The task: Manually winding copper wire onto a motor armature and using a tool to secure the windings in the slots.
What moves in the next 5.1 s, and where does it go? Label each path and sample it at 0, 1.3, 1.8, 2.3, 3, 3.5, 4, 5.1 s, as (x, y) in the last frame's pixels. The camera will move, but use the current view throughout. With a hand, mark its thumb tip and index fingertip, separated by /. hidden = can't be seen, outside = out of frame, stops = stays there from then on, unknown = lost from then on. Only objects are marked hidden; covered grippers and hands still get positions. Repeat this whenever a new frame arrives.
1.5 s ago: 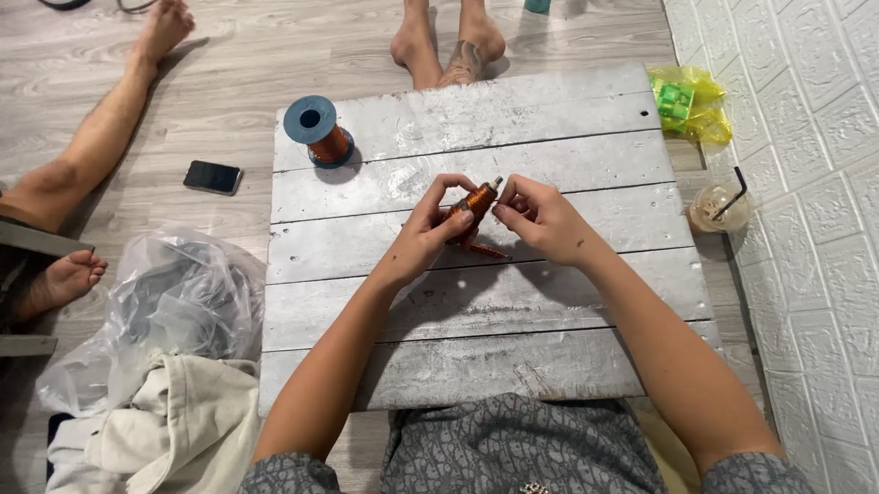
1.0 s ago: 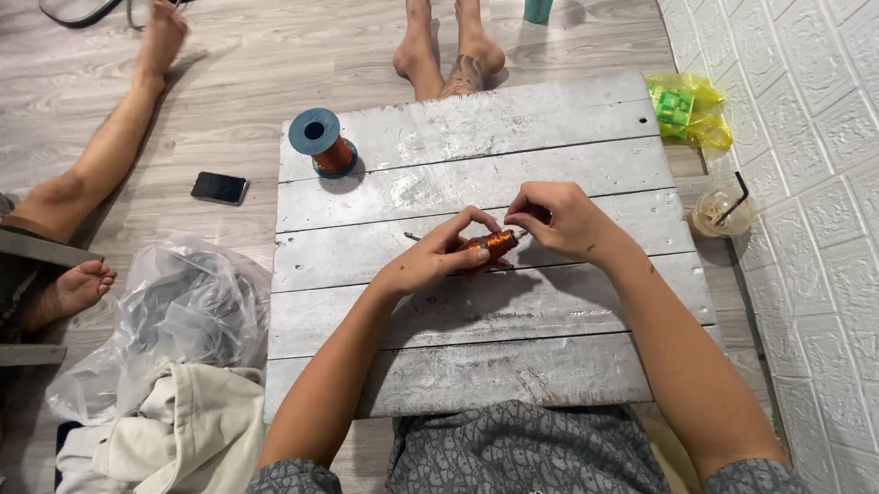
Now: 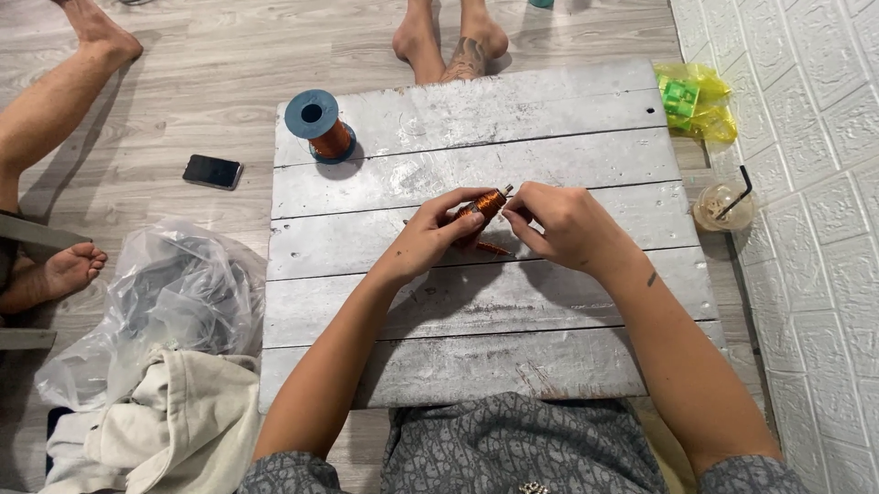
copper-wound motor armature: (477, 211) (476, 207) (471, 206) (477, 209) (487, 231) (477, 224) (483, 236) (489, 220)
left hand: (480, 215)/(494, 190) (477, 214)/(493, 184) (477, 213)/(490, 180) (483, 217)/(493, 187) (504, 238)/(504, 219) (493, 226)/(497, 219) (489, 221)/(475, 204) (485, 210)/(505, 195)
right hand: (507, 211)/(517, 212) (506, 192)/(505, 188) (509, 193)/(513, 179) (512, 192)/(491, 171) (510, 215)/(508, 202) (492, 210)/(484, 196) (485, 203)/(509, 207) (506, 174)/(498, 160)

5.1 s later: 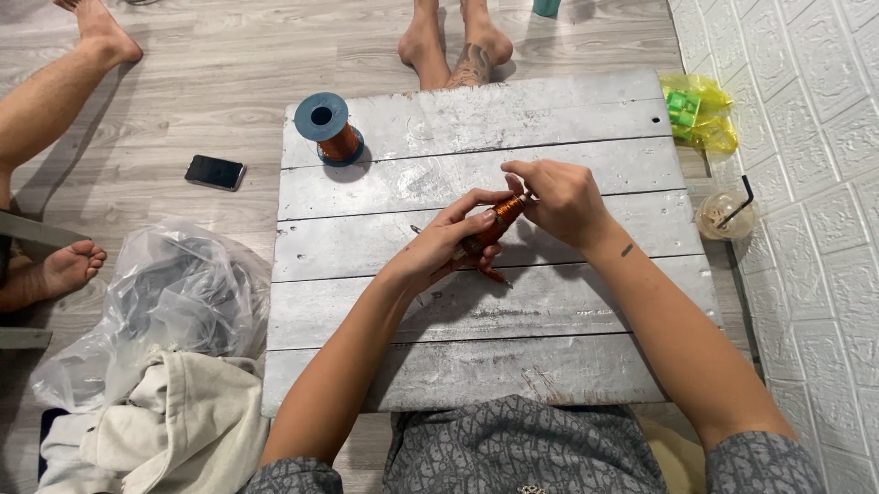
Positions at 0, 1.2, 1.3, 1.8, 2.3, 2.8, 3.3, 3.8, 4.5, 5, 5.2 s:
copper-wound motor armature: (494, 222) (468, 202) (466, 202) (464, 199) (460, 195) (486, 207) (492, 210) (491, 204) (477, 195) (506, 251) (499, 236)
left hand: (491, 212)/(510, 198) (467, 191)/(482, 168) (466, 189)/(481, 168) (465, 185)/(477, 165) (460, 181)/(471, 162) (496, 215)/(505, 188) (506, 217)/(515, 189) (503, 212)/(507, 171) (492, 200)/(485, 177) (514, 259)/(515, 242) (508, 241)/(508, 225)
right hand: (511, 177)/(504, 163) (502, 205)/(529, 209) (495, 202)/(524, 206) (498, 242)/(521, 246) (564, 292)/(567, 308) (650, 269)/(673, 228) (517, 201)/(539, 141) (512, 197)/(541, 242) (520, 201)/(559, 219) (524, 212)/(523, 207) (531, 208)/(516, 208)

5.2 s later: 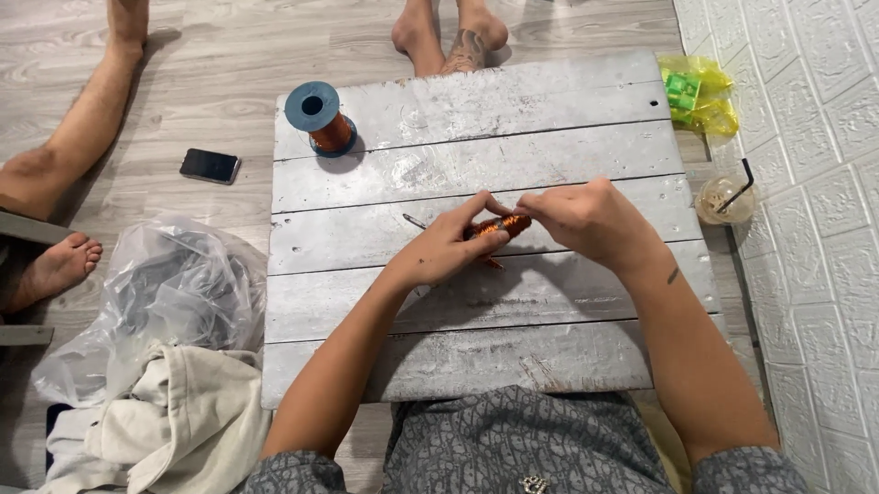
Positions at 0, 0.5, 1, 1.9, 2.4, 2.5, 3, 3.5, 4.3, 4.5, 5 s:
copper-wound motor armature: (496, 228) (474, 195) (485, 222) (474, 200) (476, 204) (476, 206) (490, 240) (491, 238) (481, 212) (480, 211) (474, 217)
left hand: (505, 233)/(505, 217) (484, 197)/(481, 176) (485, 228)/(494, 206) (481, 204)/(483, 159) (476, 211)/(491, 179) (478, 212)/(495, 181) (495, 248)/(509, 229) (495, 245)/(500, 215) (489, 216)/(499, 191) (487, 212)/(499, 189) (476, 204)/(497, 193)
right hand: (527, 199)/(513, 199) (522, 190)/(523, 191) (519, 200)/(517, 206) (514, 196)/(509, 197) (515, 196)/(515, 198) (518, 194)/(515, 197) (520, 216)/(518, 227) (526, 215)/(518, 229) (520, 203)/(520, 205) (512, 202)/(507, 197) (498, 197)/(503, 201)

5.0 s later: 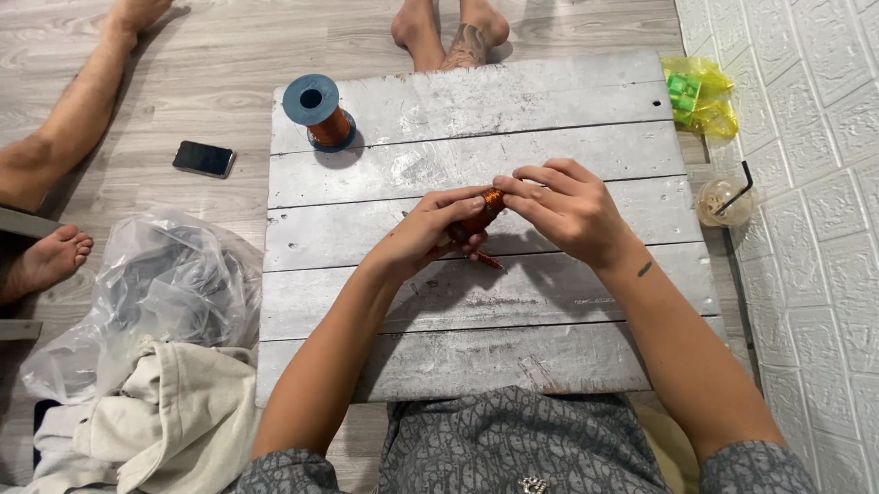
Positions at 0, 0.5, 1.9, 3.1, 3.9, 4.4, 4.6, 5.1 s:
copper-wound motor armature: (477, 214) (468, 214) (464, 200) (422, 152) (345, 134) (300, 128) (303, 126) (352, 135)
thin metal tool wrapped with copper wire: (483, 258) (483, 258) (483, 258) (530, 195) (566, 169) (615, 136) stops
left hand: (479, 201)/(500, 190) (468, 188)/(495, 190) (462, 184)/(487, 172) (422, 160)/(428, 117) (330, 129)/(323, 96) (280, 123)/(276, 95) (282, 122)/(278, 94) (342, 127)/(335, 93)
right hand: (502, 194)/(507, 198) (494, 189)/(515, 199) (530, 195)/(525, 184) (537, 195)/(540, 188) (573, 176)/(571, 174) (623, 144)/(615, 132) (621, 147)/(615, 133) (614, 153)/(616, 140)

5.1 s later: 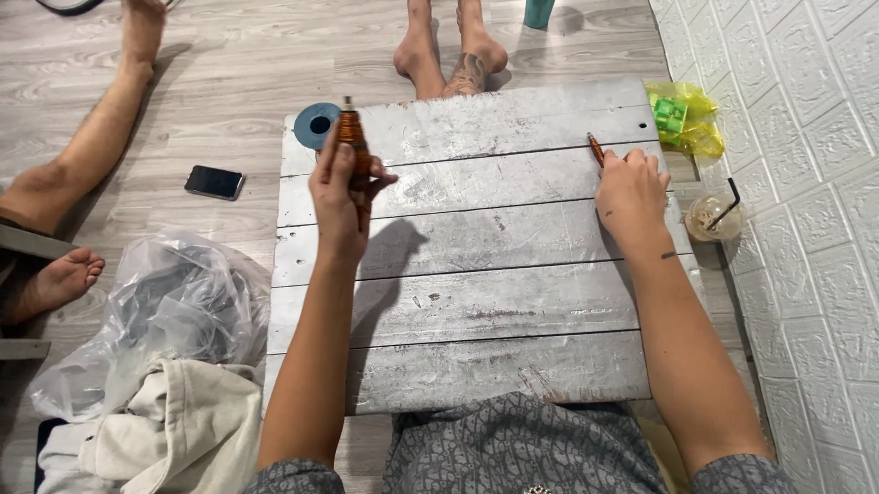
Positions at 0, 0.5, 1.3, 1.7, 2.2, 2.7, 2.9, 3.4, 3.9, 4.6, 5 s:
copper-wound motor armature: (354, 154) (427, 168) (466, 218) (482, 237) (487, 247) (494, 255) (504, 269) (488, 251) (447, 217) (497, 262) (457, 203)
thin metal tool wrapped with copper wire: (600, 156) (609, 182) stops
left hand: (345, 146)/(339, 115) (423, 168)/(425, 136) (474, 226)/(482, 197) (478, 240)/(499, 218) (480, 258)/(494, 226) (489, 269)/(480, 235) (503, 281)/(499, 244) (480, 268)/(479, 230) (446, 228)/(437, 195) (491, 284)/(512, 218) (460, 222)/(467, 186)
right hand: (605, 169)/(606, 156) (453, 240)/(450, 231) (497, 226)/(486, 234) (504, 218)/(493, 225) (508, 215)/(498, 221) (510, 212)/(501, 219) (509, 211)/(502, 219) (499, 229)/(493, 229) (490, 244)/(488, 250) (501, 227)/(492, 235) (494, 231)/(489, 236)

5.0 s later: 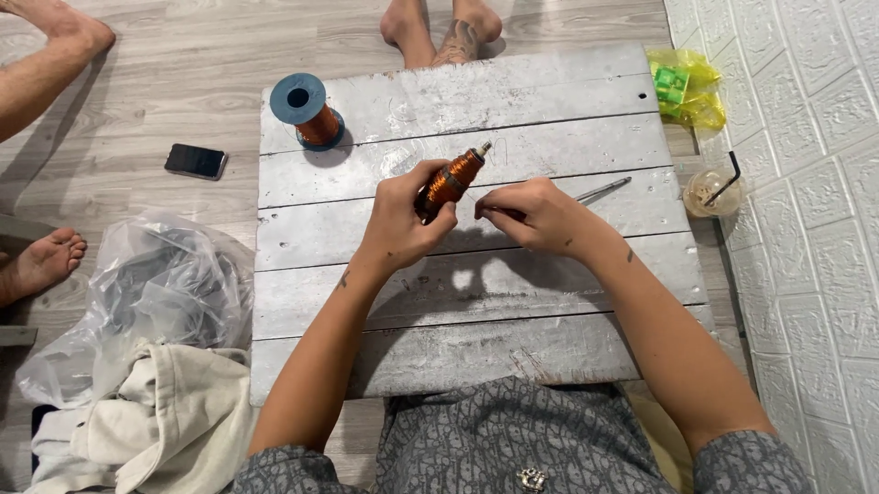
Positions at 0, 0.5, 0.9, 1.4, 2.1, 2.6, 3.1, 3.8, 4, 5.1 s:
copper-wound motor armature: (448, 182) (462, 178) (450, 166) (453, 171) (449, 169) (459, 193) (414, 167) (209, 183) (215, 183) (208, 179)
thin metal tool wrapped with copper wire: (593, 193) (593, 193) (593, 193) (593, 193) (593, 193) (593, 193) (613, 173) (553, 141) (552, 137) (600, 128)
left hand: (451, 202)/(458, 165) (480, 200)/(470, 158) (476, 186)/(459, 143) (471, 176)/(457, 157) (446, 161)/(453, 172) (472, 209)/(470, 196) (444, 188)/(433, 169) (246, 194)/(213, 163) (248, 191)/(217, 163) (242, 180)/(202, 160)
right hand: (487, 212)/(482, 217) (491, 199)/(486, 199) (484, 196)/(476, 196) (466, 209)/(460, 210) (463, 201)/(463, 196) (506, 172)/(509, 172) (516, 182)/(513, 172) (574, 155)/(560, 136) (573, 153)/(558, 130) (613, 142)/(618, 135)

